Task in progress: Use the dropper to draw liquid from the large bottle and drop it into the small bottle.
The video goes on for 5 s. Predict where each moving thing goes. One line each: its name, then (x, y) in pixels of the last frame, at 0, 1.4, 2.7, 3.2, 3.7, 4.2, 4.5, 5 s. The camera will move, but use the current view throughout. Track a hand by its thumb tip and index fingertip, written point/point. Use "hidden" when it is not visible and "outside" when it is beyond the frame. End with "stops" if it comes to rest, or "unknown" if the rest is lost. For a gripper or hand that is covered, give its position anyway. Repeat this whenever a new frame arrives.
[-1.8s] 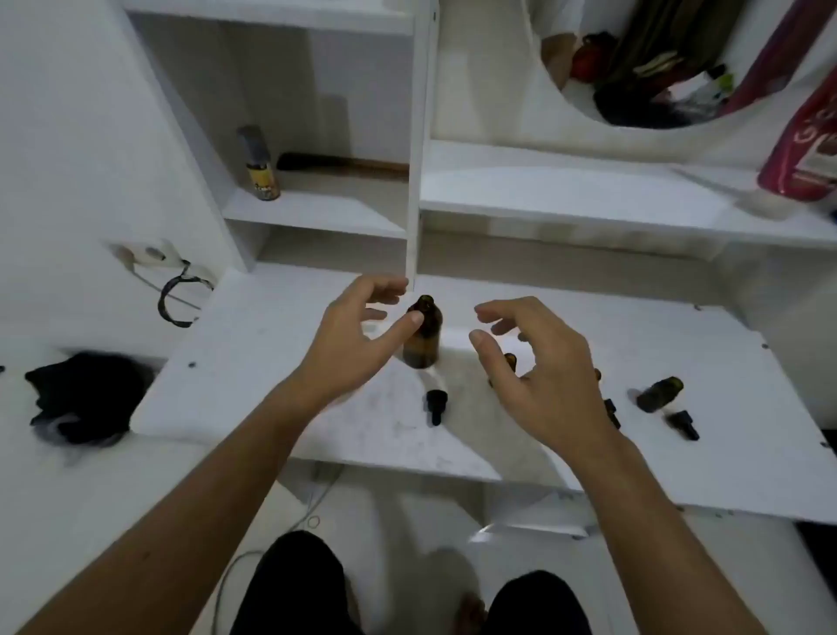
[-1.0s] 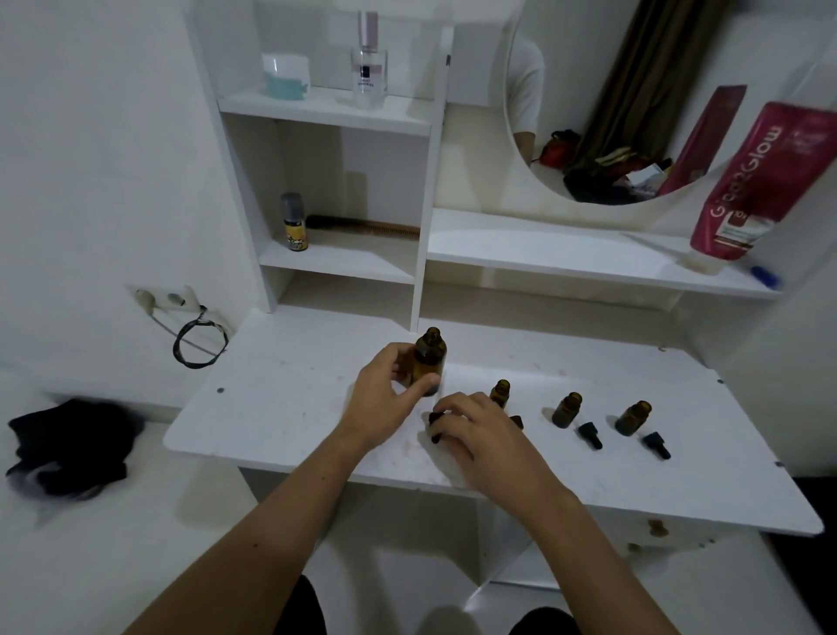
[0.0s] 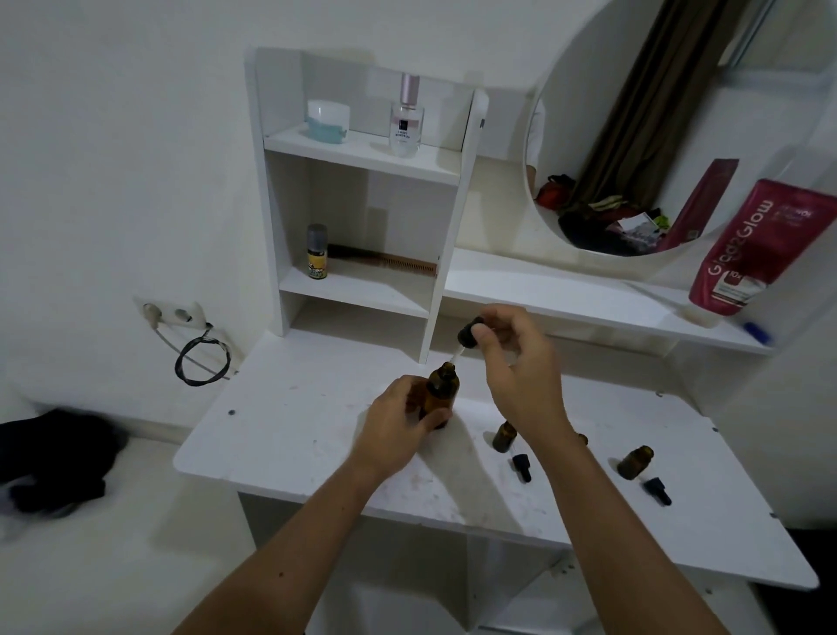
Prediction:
large glass dropper with black cap: (469, 334) (561, 358) (532, 402) (544, 386) (513, 318) (455, 349) (451, 364) (465, 339)
left hand: (446, 409)/(430, 386) (480, 443)/(456, 420) (506, 437)/(504, 422) (508, 440)/(495, 415) (446, 422)/(417, 401) (444, 411)/(430, 387) stops
right hand: (481, 329)/(478, 316) (575, 346)/(569, 338) (539, 395)/(534, 397) (552, 376)/(547, 370) (526, 307)/(522, 299) (462, 339)/(459, 333) (460, 355)/(458, 359) (474, 329)/(471, 323)

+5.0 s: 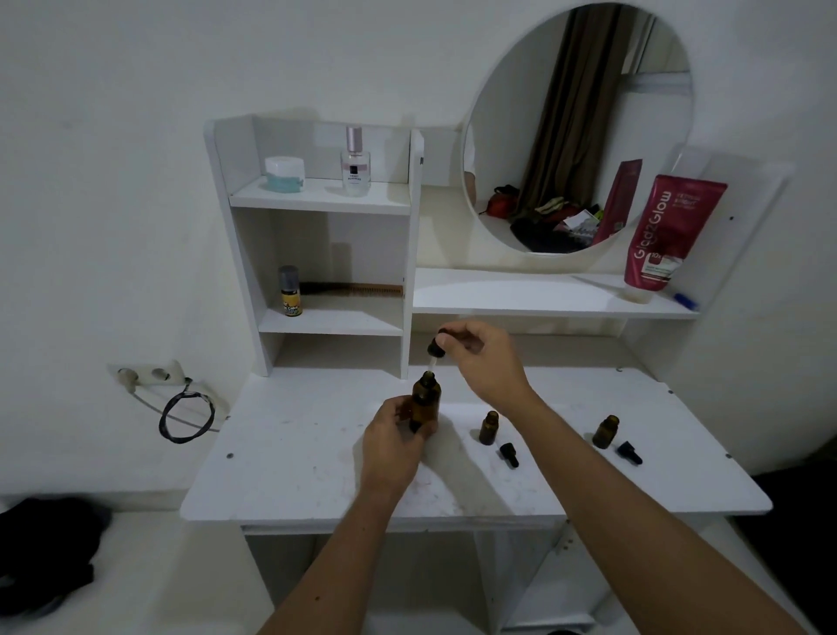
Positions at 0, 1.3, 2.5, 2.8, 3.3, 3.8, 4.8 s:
large glass dropper with black cap: (437, 347) (504, 392) (481, 335) (463, 318) (451, 324) (453, 321) (428, 372)
left hand: (433, 421)/(411, 400) (487, 431)/(485, 416) (426, 426)/(409, 427) (433, 422)/(403, 398) (433, 421)/(412, 398) stops
right hand: (444, 337)/(440, 332) (510, 385)/(508, 387) (492, 327)/(488, 318) (472, 311)/(469, 303) (460, 317)/(456, 309) (463, 312)/(459, 305) (430, 362)/(428, 360)

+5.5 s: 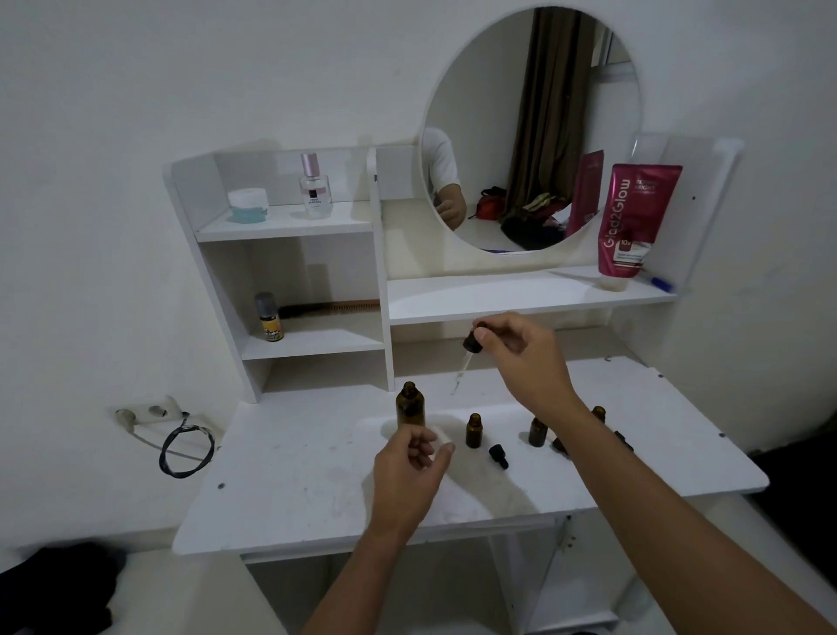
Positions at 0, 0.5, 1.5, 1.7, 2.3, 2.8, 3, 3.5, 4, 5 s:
large glass dropper with black cap: (473, 342) (493, 368) (477, 394) (482, 385) (433, 339) (427, 330) (421, 335) (423, 331) (417, 339) (409, 386)
left hand: (451, 447)/(435, 440) (484, 439)/(470, 413) (476, 434)/(471, 416) (480, 435)/(468, 414) (417, 432)/(391, 414) (419, 428)/(403, 409) stops
right hand: (483, 333)/(477, 324) (502, 361)/(499, 353) (484, 385)/(477, 387) (487, 377)/(484, 371) (441, 331)/(438, 324) (434, 323)/(432, 315) (428, 327)/(426, 318) (428, 325)/(425, 316) (424, 333)/(420, 323) (408, 378)/(405, 374)

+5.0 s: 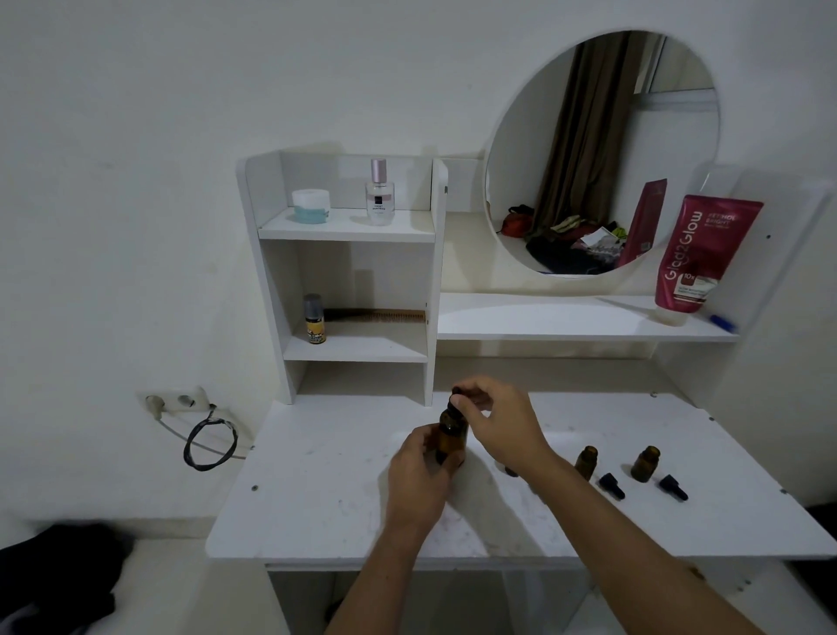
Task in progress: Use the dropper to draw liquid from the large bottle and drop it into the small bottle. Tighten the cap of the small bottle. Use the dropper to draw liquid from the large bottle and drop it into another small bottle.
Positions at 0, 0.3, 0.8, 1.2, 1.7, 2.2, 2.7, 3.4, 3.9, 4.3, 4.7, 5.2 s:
small black dropper cap: (542, 488) (542, 488) (542, 488) (542, 486) (565, 443) (528, 440) (522, 447) (521, 447) (519, 447) (521, 444) hidden hidden
left hand: (459, 450)/(442, 429) (460, 451)/(442, 428) (483, 474)/(467, 463) (524, 474)/(508, 442) (521, 467)/(514, 448) (521, 467)/(518, 450) (520, 465)/(519, 450) (519, 465)/(519, 451) (518, 465)/(517, 453) (518, 467)/(512, 447) (462, 461)/(443, 452) (454, 450)/(440, 426)
right hand: (457, 397)/(454, 392) (466, 396)/(463, 385) (552, 449)/(552, 440) (541, 500)/(549, 500) (577, 452)/(581, 441) (539, 439)/(530, 426) (526, 436)/(523, 421) (527, 443)/(520, 424) (524, 446)/(520, 438) (519, 442)/(520, 432) (472, 410)/(471, 391) (455, 396)/(460, 403)

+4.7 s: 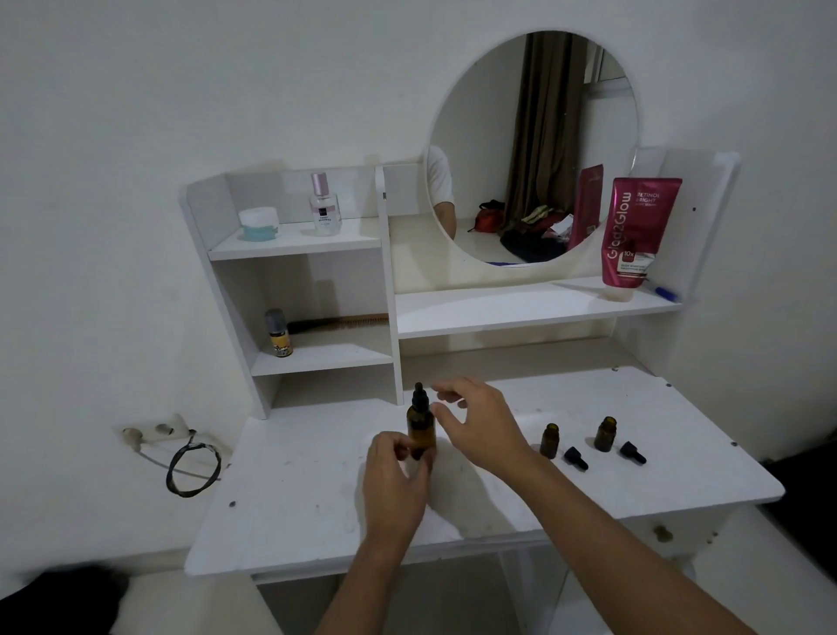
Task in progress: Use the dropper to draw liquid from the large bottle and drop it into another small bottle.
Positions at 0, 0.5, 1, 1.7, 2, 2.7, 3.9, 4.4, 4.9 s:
large glass dropper with black cap: (420, 397) (419, 400) (423, 381) (573, 372) (591, 377) (561, 409) (507, 374) (438, 356) (418, 393)
left hand: (432, 453)/(412, 446) (425, 444)/(411, 423) (429, 443)/(415, 423) (521, 464)/(512, 448) (559, 450)/(531, 421) (549, 442)/(548, 432) (489, 474)/(484, 461) (438, 440)/(406, 419) (430, 438)/(408, 422)
right hand: (434, 402)/(433, 385) (419, 391)/(424, 397) (421, 375)/(423, 375) (583, 366)/(581, 358) (601, 374)/(597, 366) (567, 404)/(563, 404) (516, 368)/(511, 358) (445, 350)/(440, 340) (419, 384)/(414, 381)

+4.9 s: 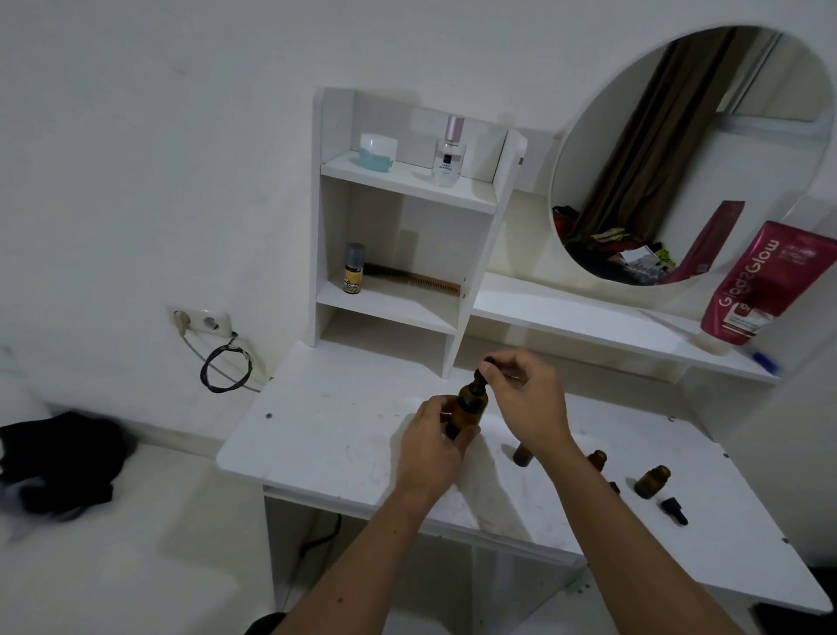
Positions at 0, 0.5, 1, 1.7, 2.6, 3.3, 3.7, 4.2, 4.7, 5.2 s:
large glass dropper with black cap: (483, 374) (482, 380) (541, 342) (665, 426) (653, 425) (620, 437) (624, 440) (627, 393) (541, 357) (509, 361)
left hand: (475, 422)/(455, 398) (477, 425)/(457, 400) (477, 428)/(445, 393) (575, 493)/(570, 468) (598, 470)/(592, 454) (595, 469)/(596, 456) (598, 469)/(588, 447) (524, 481)/(524, 460) (481, 434)/(455, 402) (475, 431)/(457, 405)
right hand: (486, 366)/(484, 361) (485, 374)/(483, 370) (552, 339)/(553, 329) (679, 422)/(680, 413) (661, 424)/(662, 414) (627, 431)/(624, 427) (634, 435)/(632, 428) (638, 393)/(641, 382) (554, 355)/(555, 343) (518, 357)/(519, 346)

